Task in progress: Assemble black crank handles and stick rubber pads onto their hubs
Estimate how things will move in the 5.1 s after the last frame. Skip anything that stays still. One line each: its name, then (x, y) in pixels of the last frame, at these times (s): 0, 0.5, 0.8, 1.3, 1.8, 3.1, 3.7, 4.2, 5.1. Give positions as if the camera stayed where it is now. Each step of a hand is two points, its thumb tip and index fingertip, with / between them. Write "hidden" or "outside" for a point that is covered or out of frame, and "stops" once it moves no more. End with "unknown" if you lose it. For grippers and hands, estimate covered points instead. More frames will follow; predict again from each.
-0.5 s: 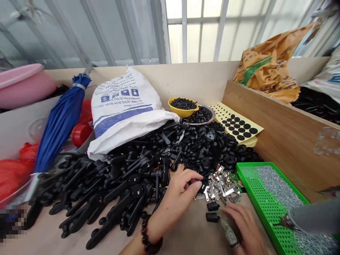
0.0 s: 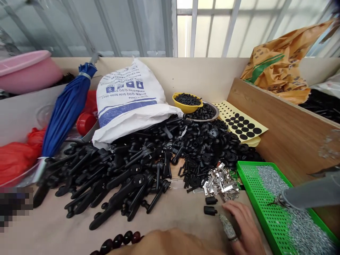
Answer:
right hand: (231, 228)/(224, 207) (235, 221)/(217, 199) (228, 213)/(210, 194) (222, 209)/(206, 193) (224, 211)/(209, 198) (230, 206)/(223, 200) (232, 200)/(224, 191) (231, 196)/(224, 195) (235, 206)/(226, 202)

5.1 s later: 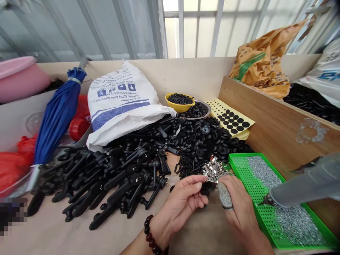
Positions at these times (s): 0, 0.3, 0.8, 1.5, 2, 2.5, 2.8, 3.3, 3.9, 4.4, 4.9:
round black hub disc: (208, 188) (212, 192) (208, 188) (206, 190) (212, 194) (216, 210) (218, 217) (219, 228) (222, 235) (220, 235) (218, 235)
bent silver metal strip: hidden (215, 184) (217, 186) (214, 194) (212, 200) (210, 207) (214, 216) (216, 230) (220, 236) (219, 236) hidden
left hand: (204, 183)/(207, 180) (210, 192)/(211, 183) (205, 181)/(212, 189) (212, 199)/(208, 186) (212, 201)/(214, 191) (214, 209)/(222, 209) (218, 215)/(223, 215) (221, 231)/(221, 217) (226, 239)/(225, 226) (224, 236)/(221, 224) (226, 239)/(223, 228)
right hand: (225, 192)/(217, 191) (225, 190)/(217, 189) (229, 196)/(221, 194) (225, 208)/(220, 211) (223, 209)/(219, 216) (231, 220)/(213, 202) (231, 225)/(216, 211) (232, 233)/(219, 226) (234, 236)/(226, 237) (233, 243)/(217, 228) (228, 242)/(221, 243)

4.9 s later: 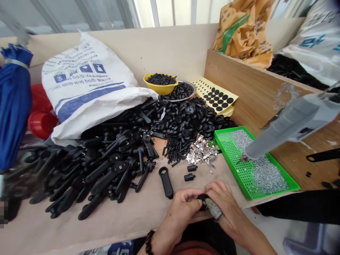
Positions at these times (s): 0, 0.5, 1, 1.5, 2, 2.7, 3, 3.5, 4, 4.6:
round black hub disc: (203, 200) (203, 197) (208, 191) (218, 183) (223, 182) (216, 187) (222, 185) (218, 190) (215, 194) (215, 188)
short black cylindrical sleeve: (190, 177) (190, 177) (190, 177) (192, 176) (206, 189) (202, 186) (203, 186) (206, 187) (207, 190) (208, 187)
left hand: (209, 202)/(208, 194) (205, 199)/(210, 192) (204, 194)/(213, 190) (186, 183)/(189, 180) (203, 189)/(202, 186) (198, 178)/(201, 183) (200, 183)/(202, 182) (203, 188)/(202, 183) (203, 191)/(205, 186) (199, 195)/(214, 195)
right hand: (212, 204)/(207, 206) (208, 200)/(205, 203) (219, 203)/(208, 202) (222, 187)/(217, 185) (226, 183)/(222, 184) (219, 190)/(215, 192) (225, 189)/(218, 186) (225, 194)/(217, 192) (223, 198)/(213, 196) (213, 189)/(213, 198)

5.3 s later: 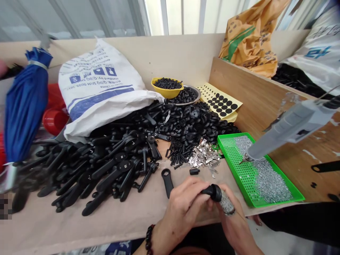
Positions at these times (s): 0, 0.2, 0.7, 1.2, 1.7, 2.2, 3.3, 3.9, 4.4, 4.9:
black crank arm with ring end: (168, 183) (168, 183) (168, 183) (168, 183) (168, 183) (168, 183) (186, 188) (200, 192) (203, 195) (197, 196)
round black hub disc: (216, 193) (217, 194) (217, 194) (214, 194) (213, 193) (216, 197) (207, 186) (213, 184) (213, 185) (208, 195)
short black cylindrical sleeve: (209, 191) (210, 192) (212, 192) (205, 195) (205, 192) (210, 196) (199, 183) (208, 182) hidden hidden
left hand: (207, 195)/(215, 191) (205, 198)/(215, 191) (208, 201)/(218, 199) (204, 200)/(209, 194) (204, 198)/(209, 194) (207, 210)/(211, 209) (185, 198)/(193, 176) (202, 204)/(203, 175) (208, 207)/(208, 178) (200, 200)/(206, 189)
right hand: (215, 194)/(212, 202) (213, 194)/(212, 202) (215, 192)/(214, 202) (212, 190)/(211, 200) (213, 190)/(214, 204) (214, 195)/(221, 210) (209, 192)/(209, 200) (213, 187)/(213, 196) (213, 189)/(211, 194) (218, 201)/(216, 206)

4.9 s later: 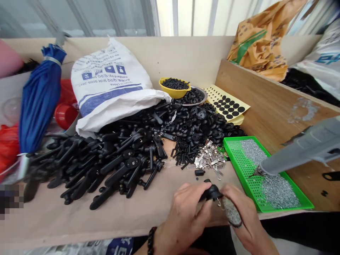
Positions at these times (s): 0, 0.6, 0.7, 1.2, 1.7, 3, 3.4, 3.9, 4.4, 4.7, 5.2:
black crank arm with ring end: (206, 196) (217, 201) (221, 191) (233, 169) (227, 156) (226, 154) stops
round black hub disc: (216, 196) (228, 208) (229, 201) hidden hidden hidden hidden hidden hidden hidden hidden
bent silver metal strip: (218, 203) (230, 214) (231, 204) (224, 185) (219, 172) (218, 169) stops
gray electric screwdriver: (305, 147) (305, 147) (305, 147) (323, 131) (300, 108) (276, 110) (310, 85) (306, 92) (276, 109) (273, 111) (306, 89)
left hand: (208, 200)/(215, 189) (224, 206)/(231, 201) (228, 195)/(234, 194) (241, 166)/(241, 167) (233, 153)/(231, 155) (232, 152)/(232, 155) (230, 153)/(231, 155) (233, 153)/(233, 155) stops
right hand: (226, 202)/(224, 208) (232, 214)/(229, 215) (243, 207)/(242, 212) (286, 153)/(280, 140) (270, 125)/(264, 122) (247, 124)/(252, 123) (288, 111)/(275, 112) (281, 115)/(269, 117) (247, 124)/(252, 122) (246, 124)/(251, 124) (278, 111)/(274, 112)

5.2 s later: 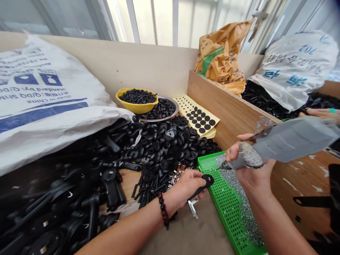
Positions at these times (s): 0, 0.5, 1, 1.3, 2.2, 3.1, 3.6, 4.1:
gray electric screwdriver: (284, 142) (283, 154) (270, 163) (274, 142) (250, 144) (280, 157) (279, 155) (281, 153)
right hand: (247, 143)/(243, 139) (244, 153)/(234, 149) (228, 166)/(220, 164) (243, 147)/(236, 142) (223, 146)/(228, 143) (245, 157)/(231, 152) (245, 155)/(232, 151) (253, 153)/(235, 148)

